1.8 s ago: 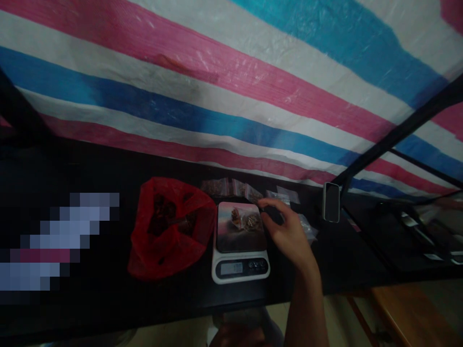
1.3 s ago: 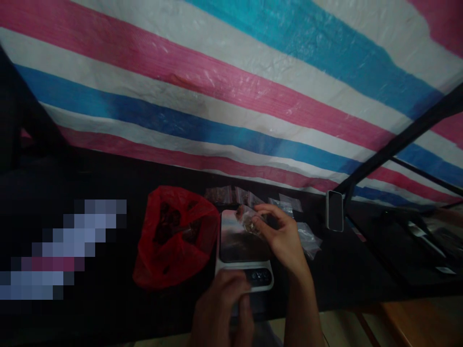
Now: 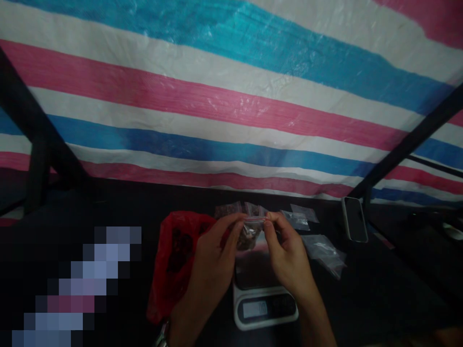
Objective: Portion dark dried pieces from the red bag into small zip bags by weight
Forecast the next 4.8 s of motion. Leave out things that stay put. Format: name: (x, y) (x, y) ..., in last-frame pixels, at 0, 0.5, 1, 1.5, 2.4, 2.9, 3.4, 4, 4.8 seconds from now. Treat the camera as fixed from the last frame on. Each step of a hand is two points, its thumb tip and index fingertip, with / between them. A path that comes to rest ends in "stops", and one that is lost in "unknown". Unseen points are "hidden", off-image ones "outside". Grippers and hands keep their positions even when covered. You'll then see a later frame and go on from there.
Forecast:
small clear zip bag: (250, 232) (245, 238) (241, 242) (240, 239) (238, 240) (238, 239) (240, 237) (238, 243) (264, 200)
left hand: (241, 222)/(247, 218) (234, 224)/(239, 221) (229, 222)/(232, 226) (240, 222)/(242, 223) (238, 226)/(242, 227) (238, 225)/(242, 227) (240, 230)/(242, 231) (232, 235)/(241, 237) (214, 216)/(221, 206)
right hand: (265, 219)/(258, 223) (258, 221)/(253, 224) (253, 222)/(249, 224) (247, 225)/(245, 222) (243, 229)/(240, 228) (243, 229)/(241, 229) (242, 232)/(240, 232) (241, 235)/(239, 241) (296, 215)/(289, 212)

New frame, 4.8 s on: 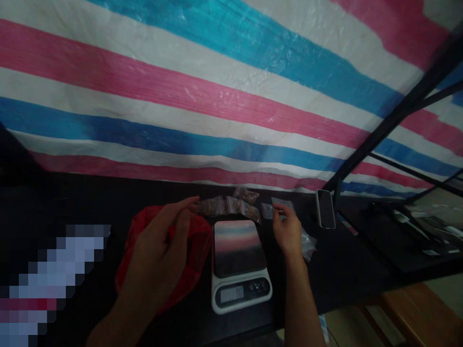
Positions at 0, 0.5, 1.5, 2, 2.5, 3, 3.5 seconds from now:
small clear zip bag: (269, 211) (273, 212) (74, 261) hidden hidden (7, 263) (58, 287)
left hand: (188, 209)/(197, 200) (194, 213)/(205, 208) (197, 232)/(193, 245) (206, 258)/(188, 209) (192, 252)/(193, 220) (98, 238)/(91, 220) (136, 257)/(139, 243)
right hand: (274, 208)/(268, 205) (271, 216)/(269, 209) (193, 241)/(198, 234) (185, 231)/(192, 227) (176, 245)/(186, 224) (175, 253)/(153, 254) (185, 248)/(166, 242)

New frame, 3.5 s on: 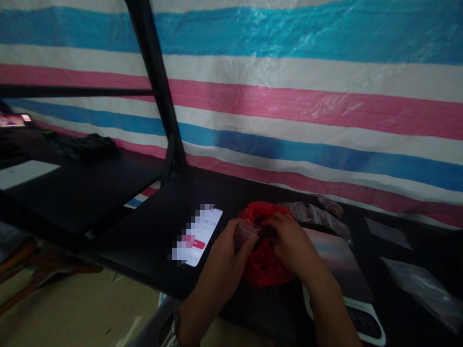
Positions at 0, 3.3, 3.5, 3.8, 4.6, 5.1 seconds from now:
small clear zip bag: (245, 236) hidden hidden (223, 234) (216, 227) (253, 238)
small clear plastic cup: (265, 232) (267, 254) (265, 254) (260, 248) (261, 233) (275, 239)
right hand: (277, 239)/(259, 229) (269, 268)/(257, 253) (265, 270)/(251, 254) (258, 261)/(247, 247) (262, 239)/(258, 225) (279, 248)/(269, 229)

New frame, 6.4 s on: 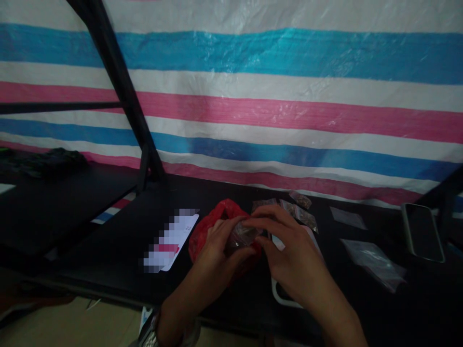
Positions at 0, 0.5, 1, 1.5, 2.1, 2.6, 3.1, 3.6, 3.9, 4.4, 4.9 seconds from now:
small clear zip bag: (239, 238) (221, 224) (192, 230) (235, 302) (204, 283) (203, 279) (198, 273) (186, 262) (195, 256) (202, 254) (198, 257)
small clear plastic cup: (250, 232) (266, 210) (247, 247) (248, 238) (231, 245) (231, 249) (233, 238) (233, 238) (237, 237) (241, 233) (235, 237)
left hand: (244, 245)/(247, 221) (231, 224)/(227, 208) (194, 211)/(194, 208) (241, 293)/(243, 283) (198, 256)/(214, 253) (190, 256)/(206, 251) (190, 253)/(202, 251) (186, 241)/(196, 242) (192, 237)/(203, 237) (207, 236)/(212, 239) (197, 233)/(207, 235)
right hand: (263, 234)/(238, 226) (271, 217)/(266, 200) (254, 252)/(240, 239) (258, 240)/(243, 233) (238, 253)/(224, 241) (236, 260)/(221, 251) (236, 244)/(229, 235) (241, 247)/(231, 235) (246, 247)/(239, 235) (251, 243)/(241, 230) (244, 245)/(235, 232)

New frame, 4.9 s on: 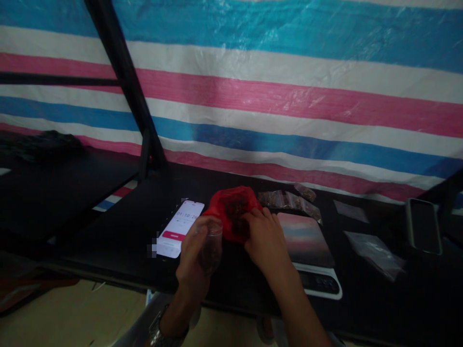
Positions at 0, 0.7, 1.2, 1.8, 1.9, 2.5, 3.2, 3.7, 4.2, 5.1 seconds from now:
small clear zip bag: (211, 245) (208, 240) (208, 235) (237, 232) (239, 235) (241, 233) (223, 239) (218, 246) (211, 242) (218, 234)
small clear plastic cup: (242, 227) (240, 227) (239, 221) (253, 225) (252, 228) (248, 227) (290, 194) (255, 221) (240, 216) (238, 216)
left hand: (210, 222)/(217, 224) (207, 217)/(212, 217) (210, 216)/(213, 216) (239, 240)/(238, 217) (241, 241)/(243, 220) (245, 240)/(245, 218) (232, 240)/(225, 222) (229, 246)/(225, 229) (225, 238)/(221, 226) (229, 238)/(222, 217)
right hand: (251, 234)/(241, 222) (246, 235)/(234, 222) (241, 229)/(233, 218) (255, 234)/(243, 217) (256, 234)/(241, 218) (259, 230)/(232, 221) (291, 202)/(288, 186) (263, 226)/(248, 217) (250, 218)/(236, 209) (242, 223)/(233, 212)

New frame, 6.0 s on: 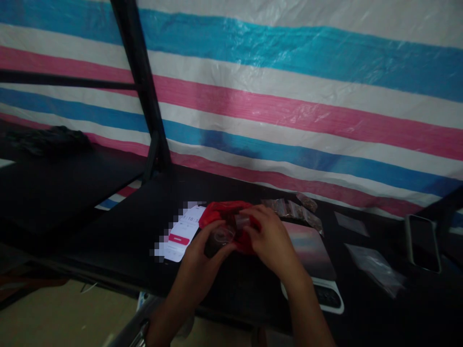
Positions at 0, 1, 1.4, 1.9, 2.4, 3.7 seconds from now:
small clear zip bag: (220, 238) (214, 244) (225, 238) (227, 238) (214, 232) (310, 246)
small clear plastic cup: (242, 223) (239, 233) (241, 225) (239, 229) (235, 227) (247, 234)
left hand: (231, 241)/(224, 223) (223, 229)/(218, 221) (232, 245)/(231, 225) (235, 245)/(233, 224) (222, 234)/(214, 217) (278, 251)/(288, 250)
right hand: (249, 226)/(237, 214) (239, 240)/(228, 232) (248, 231)/(239, 218) (250, 230)/(232, 225) (238, 226)/(232, 220) (327, 230)/(316, 235)

